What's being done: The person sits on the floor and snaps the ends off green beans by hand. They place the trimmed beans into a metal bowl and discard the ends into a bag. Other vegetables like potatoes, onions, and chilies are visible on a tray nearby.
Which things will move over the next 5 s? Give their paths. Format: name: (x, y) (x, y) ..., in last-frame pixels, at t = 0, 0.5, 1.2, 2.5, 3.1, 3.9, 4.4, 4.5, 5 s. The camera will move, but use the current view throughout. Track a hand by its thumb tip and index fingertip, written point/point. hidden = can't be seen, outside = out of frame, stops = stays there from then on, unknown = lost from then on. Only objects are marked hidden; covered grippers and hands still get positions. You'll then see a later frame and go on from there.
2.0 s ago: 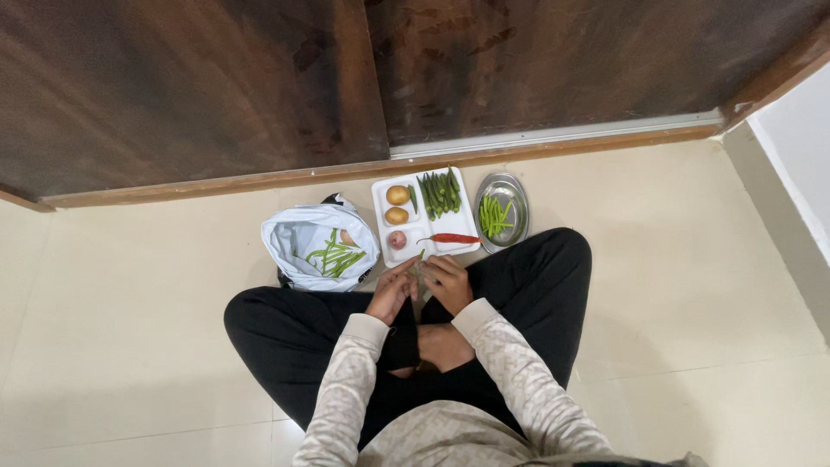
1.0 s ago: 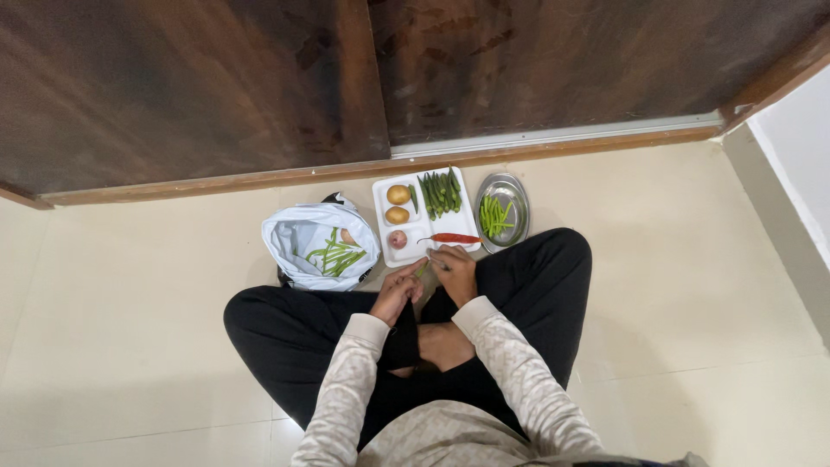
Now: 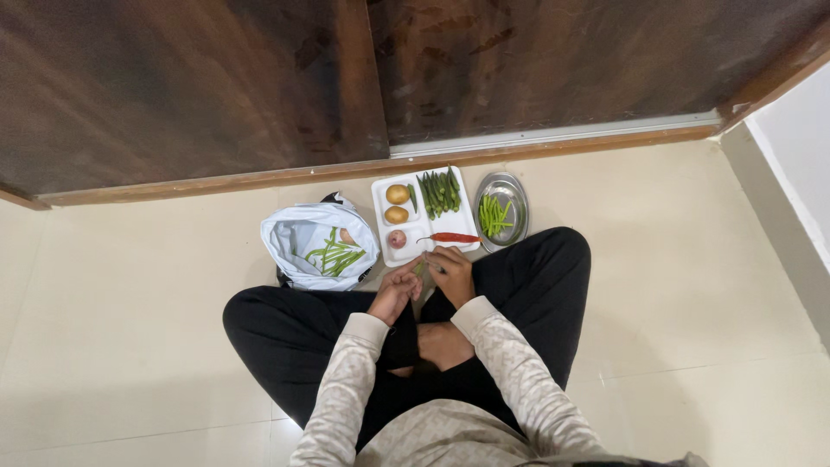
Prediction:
green bean: (418, 267) (422, 268) (488, 209) hidden hidden hidden hidden hidden hidden
green bean: hidden hidden hidden hidden (330, 249) (410, 263) (418, 268) stops
small metal peeler: (432, 261) (438, 258) hidden (439, 277) (440, 275) (411, 273) (430, 269) (422, 273) (422, 275)
left hand: (416, 280)/(421, 260) (417, 283)/(425, 261) (491, 226)/(493, 207) (325, 257)/(322, 259) (324, 265)/(328, 259) (399, 278)/(403, 271) (414, 278)/(421, 270) stops
right hand: (430, 266)/(428, 254) (435, 263)/(433, 252) (437, 286)/(434, 281) (432, 280)/(432, 271) (433, 278)/(433, 270) (421, 281)/(417, 270) stops

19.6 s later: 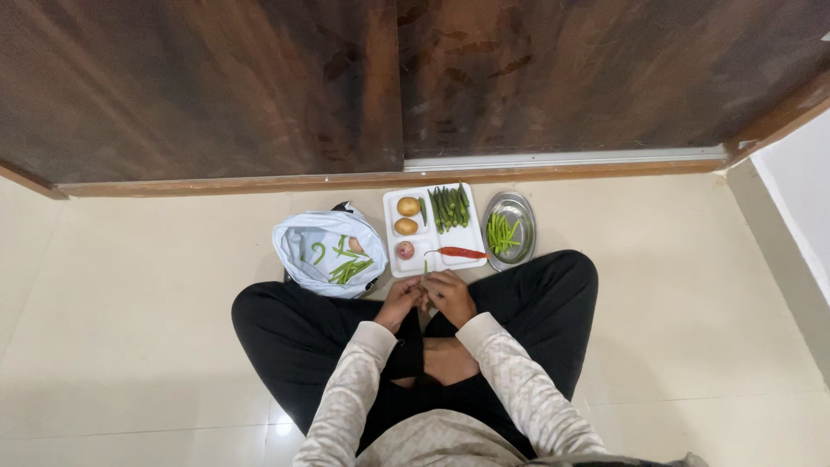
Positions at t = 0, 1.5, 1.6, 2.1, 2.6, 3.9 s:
small metal peeler: (424, 283) (423, 284) (426, 280) (425, 283) (446, 271) (427, 290)
left hand: (422, 290)/(431, 281) (419, 288)/(429, 276) (419, 289)/(428, 276) (419, 289)/(428, 273) (419, 291)/(429, 276) (346, 248)/(340, 253)

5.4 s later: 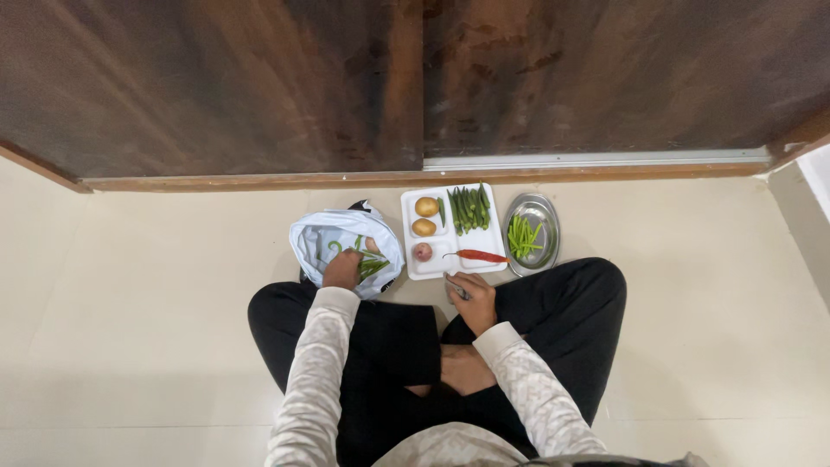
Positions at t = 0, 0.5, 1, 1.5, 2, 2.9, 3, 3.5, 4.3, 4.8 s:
green bean: hidden hidden hidden (412, 275) (434, 281) (427, 278) (423, 278) (428, 284) (436, 281) (439, 276)
small metal peeler: (456, 287) (455, 283) (459, 281) (450, 294) (437, 292) (431, 291) (445, 288) (430, 291) (445, 280) (436, 285)
left hand: (354, 266)/(359, 260) (345, 261)/(346, 261) (353, 263)/(348, 262) (405, 288)/(409, 283) (430, 297)/(434, 295) (421, 283)/(424, 284) (420, 284)/(421, 284) (427, 290)/(429, 283) (430, 288)/(439, 283) (432, 288)/(440, 285)
right hand: (449, 287)/(451, 274) (451, 284)/(452, 272) (454, 282)/(456, 270) (443, 295)/(442, 283) (439, 299)/(433, 285) (436, 300)/(431, 289) (446, 291)/(442, 278) (438, 301)/(432, 289) (446, 289)/(443, 275) (440, 293)/(436, 282)

